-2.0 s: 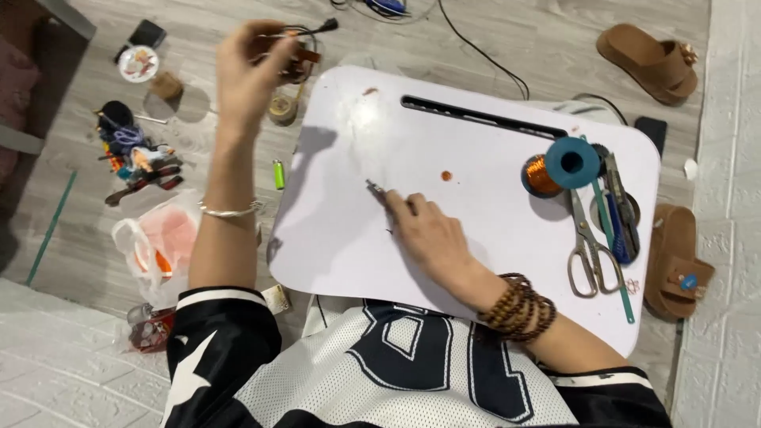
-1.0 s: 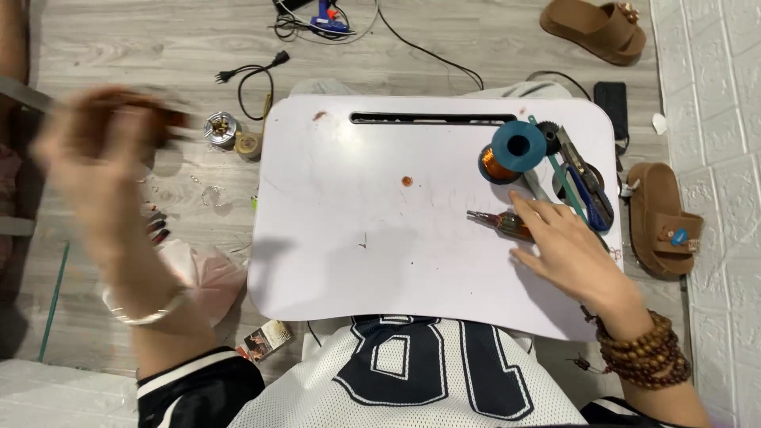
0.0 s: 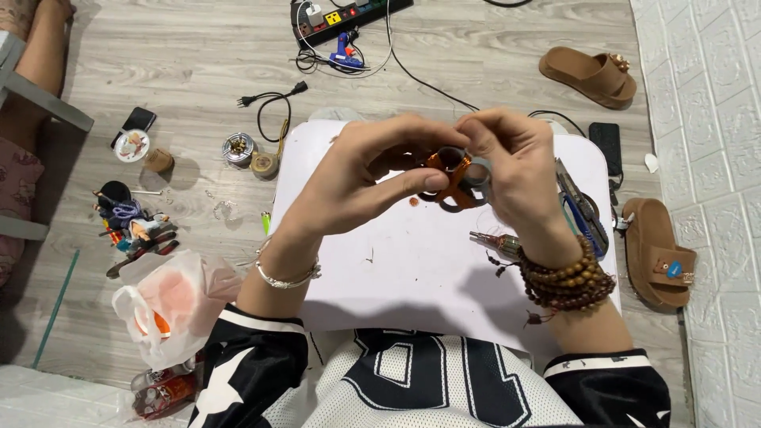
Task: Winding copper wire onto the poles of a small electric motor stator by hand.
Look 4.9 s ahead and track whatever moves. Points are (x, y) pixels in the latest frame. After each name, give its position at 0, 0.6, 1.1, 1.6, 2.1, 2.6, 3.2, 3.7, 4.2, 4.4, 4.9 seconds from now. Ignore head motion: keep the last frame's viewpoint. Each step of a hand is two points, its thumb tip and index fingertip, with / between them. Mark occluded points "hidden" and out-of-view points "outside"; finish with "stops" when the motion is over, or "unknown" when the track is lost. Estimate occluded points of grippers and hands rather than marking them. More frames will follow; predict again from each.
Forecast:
copper-wound stator with grey ring lobes: (452, 177) (413, 114) (439, 200) (416, 113) (436, 199) (405, 110) (439, 216) (408, 113) (443, 212) (428, 178) (405, 120)
thin copper wire strand: hidden (429, 169) (427, 170) (424, 171) (471, 154) (416, 166) (416, 168) (415, 170) (411, 172) stops
left hand: (444, 179)/(459, 142) (417, 116)/(419, 85) (435, 195)/(453, 165) (413, 114)/(411, 83) (437, 194)/(454, 166) (400, 110)/(398, 80) (438, 212)/(456, 184) (404, 114)/(400, 81) (437, 214)/(454, 182) (420, 179)/(427, 139) (406, 120)/(400, 89)
right hand: (462, 138)/(454, 132) (448, 188)/(444, 192) (468, 150)/(455, 146) (427, 198)/(425, 196) (487, 145)/(485, 149) (418, 192)/(419, 191) (472, 168)/(469, 166) (423, 204)/(423, 203) (469, 167)/(464, 164) (438, 176)/(426, 172) (412, 208)/(410, 199)

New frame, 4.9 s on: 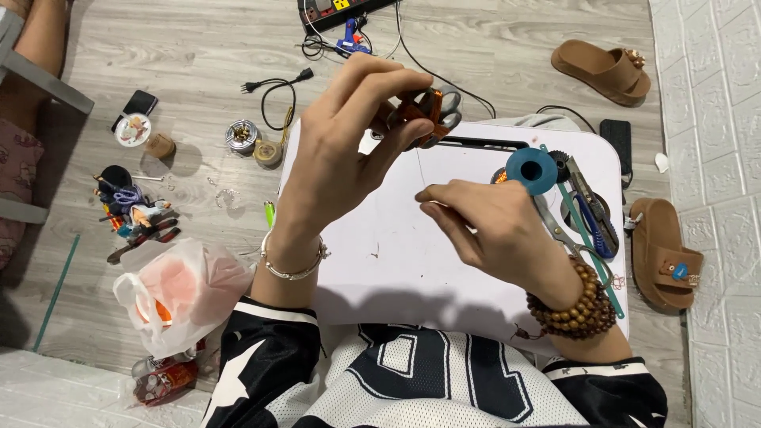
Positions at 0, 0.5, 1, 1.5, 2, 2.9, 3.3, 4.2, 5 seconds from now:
copper-wound stator with grey ring lobes: (426, 115) (444, 219) (455, 132) (425, 98) (436, 180) (421, 75) (436, 121) (438, 91) (434, 149)
motor armature with metal shaft: (515, 249) (515, 249) (491, 286) (498, 325) (502, 335) (462, 341) (464, 333) (455, 337) (460, 326)
thin copper wire strand: (421, 171) (426, 167) (431, 162) (437, 157) (493, 237) (485, 247) (481, 253) hidden (484, 253)
left hand: (426, 116)/(423, 83) (444, 221)/(464, 191) (448, 145)/(443, 94) (435, 105)/(426, 69) (443, 188)/(450, 158) (418, 83)/(397, 42) (441, 128)/(445, 93) (427, 97)/(416, 52) (440, 144)/(456, 120)
right hand: (427, 207)/(425, 198) (483, 184)/(480, 178) (451, 172)/(439, 160) (447, 180)/(446, 173) (468, 144)/(462, 141) (436, 171)/(414, 168) (476, 160)/(466, 158) (442, 166)/(424, 172) (490, 128)/(489, 125)

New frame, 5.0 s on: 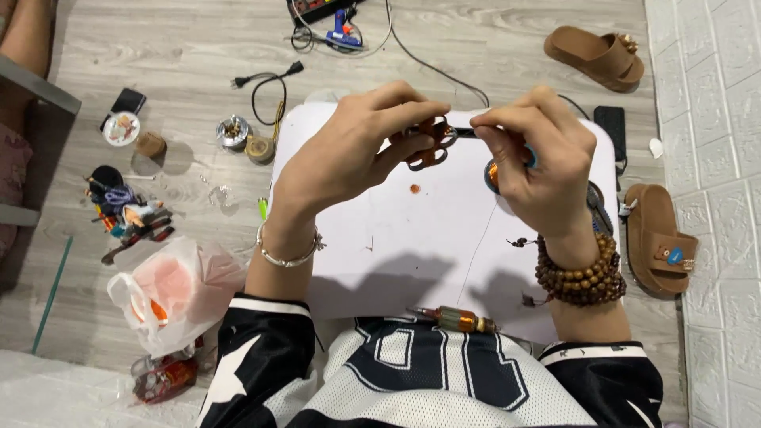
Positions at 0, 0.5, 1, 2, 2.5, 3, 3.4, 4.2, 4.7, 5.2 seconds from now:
copper-wound stator with grey ring lobes: (426, 140) (451, 130) (429, 59) (455, 108) (412, 55) (406, 44) (428, 113) (436, 78) (432, 129) (419, 181)
thin copper wire strand: (479, 244) (462, 216) (454, 234) (467, 223) (431, 129) hidden hidden (465, 239) (483, 251) (480, 244)
left hand: (432, 134)/(448, 109) (442, 127)/(457, 87) (420, 66)/(413, 20) (439, 121)/(458, 58) (402, 61)/(394, 14) (396, 52)/(388, 4) (414, 103)/(444, 68) (425, 83)/(427, 29) (430, 131)/(452, 101) (423, 181)/(454, 139)
right hand: (482, 116)/(481, 113) (459, 116)/(454, 113) (437, 139)/(431, 147) (463, 131)/(451, 125) (436, 160)/(416, 153) (438, 160)/(421, 152) (468, 144)/(456, 148) (443, 146)/(428, 150) (464, 167)/(461, 168) (469, 144)/(472, 141)

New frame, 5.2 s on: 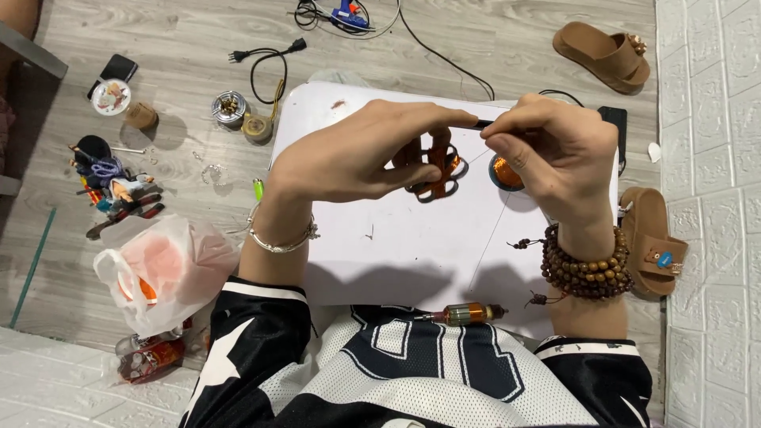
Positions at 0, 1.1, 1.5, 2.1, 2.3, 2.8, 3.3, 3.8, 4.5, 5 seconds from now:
copper-wound stator with grey ring lobes: (434, 170) (445, 35) (460, 173) (483, 150) (479, 157) (481, 153) (455, 53) (448, 156) (484, 81) (457, 54)
motor armature with metal shaft: (464, 314) (468, 310) (476, 311) (474, 317) (475, 309) (472, 312) (471, 315) (481, 315) (470, 319) (471, 315)
thin copper wire strand: (490, 238) (453, 123) (503, 249) (483, 232) (495, 223) (495, 232) (496, 243) (497, 253) (473, 232) (459, 125)
left hand: (438, 170)/(474, 128) (431, 44)/(430, 3) (459, 173)/(492, 141) (474, 158)/(494, 110) (470, 170)/(495, 129) (468, 159)/(489, 115) (443, 62)/(433, 13) (455, 156)/(481, 129) (465, 97)/(468, 29) (453, 67)/(456, 21)
right hand: (487, 134)/(490, 132) (466, 157)/(449, 152) (502, 147)/(495, 148) (499, 142)/(481, 128) (521, 118)/(500, 124) (496, 126)/(483, 137) (447, 150)/(433, 147) (482, 166)/(485, 159) (476, 130)/(459, 136) (471, 151)/(460, 151)

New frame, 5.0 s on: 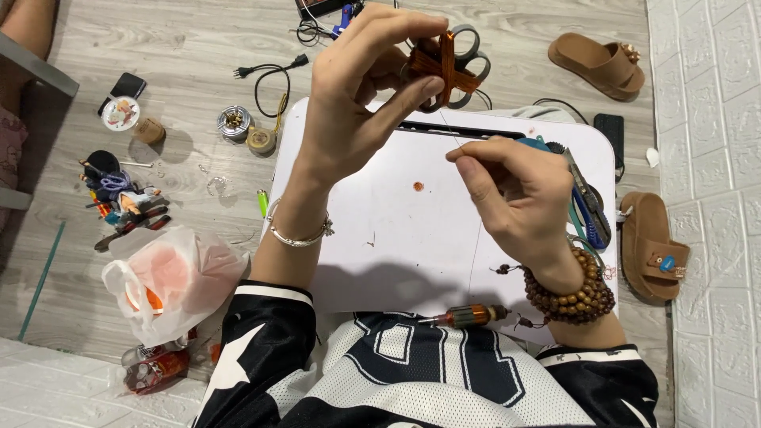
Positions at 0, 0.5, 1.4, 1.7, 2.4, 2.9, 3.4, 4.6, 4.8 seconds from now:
copper-wound stator with grey ring lobes: (447, 67) (458, 171) (450, 59) (444, 53) (445, 165) (468, 92) (436, 108) (447, 179) (454, 155)
motor armature with metal shaft: (468, 316) (471, 299) (468, 313) (467, 309) (471, 308) (467, 315) (469, 313) (470, 300) (470, 312)
thin copper wire strand: (452, 133) (493, 234) (454, 121) (453, 117) (498, 234) (493, 240) (487, 246) (481, 239) (480, 238)
left hand: (444, 79)/(444, 36) (453, 174)/(478, 144) (439, 70)/(421, 32) (440, 65)/(440, 31) (444, 165)/(473, 141) (454, 104)/(459, 53) (434, 110)/(458, 77) (444, 183)/(465, 150) (444, 160)/(460, 114)
right hand: (464, 157)/(454, 158) (484, 150)/(495, 146) (454, 146)/(432, 138) (462, 155)/(446, 149) (510, 114)/(505, 123) (455, 139)/(443, 144) (469, 147)/(462, 147) (497, 135)/(483, 137) (471, 136)/(458, 127)

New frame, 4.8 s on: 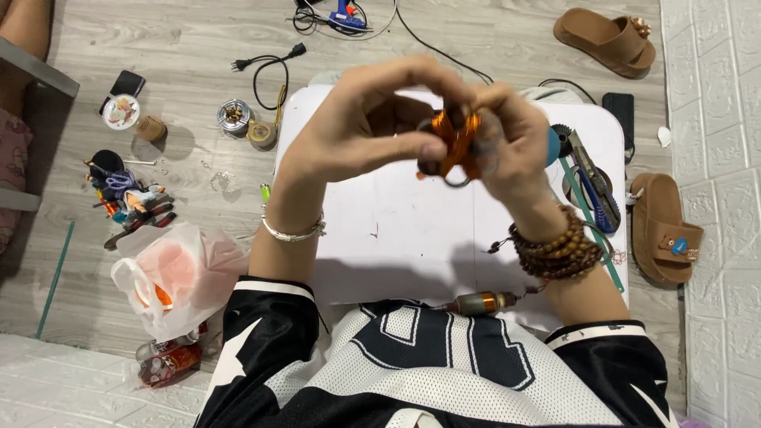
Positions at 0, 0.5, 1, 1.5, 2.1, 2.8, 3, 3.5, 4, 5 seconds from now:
copper-wound stator with grey ring lobes: (458, 143) (448, 75) (447, 143) (430, 47) (444, 136) (447, 158) (453, 167) (430, 46) (425, 38) (438, 116)
thin copper wire strand: (487, 228) (485, 225) (484, 222) (477, 237) (482, 231) (487, 224) (479, 225) (465, 223) (474, 227) (494, 237)
left hand: (447, 149)/(463, 100) (441, 80)/(448, 38) (440, 141)/(468, 104) (428, 52)/(422, 3) (449, 136)/(473, 108) (451, 165)/(469, 137) (453, 173)/(475, 142) (423, 54)/(409, 8) (415, 48)/outside (439, 122)/(462, 94)
right hand: (476, 122)/(461, 113) (454, 145)/(437, 149) (476, 113)/(472, 107) (443, 139)/(427, 129) (476, 134)/(477, 127) (484, 126)/(497, 114) (480, 121)/(484, 110) (449, 119)/(431, 115) (446, 131)/(425, 131) (460, 145)/(467, 145)

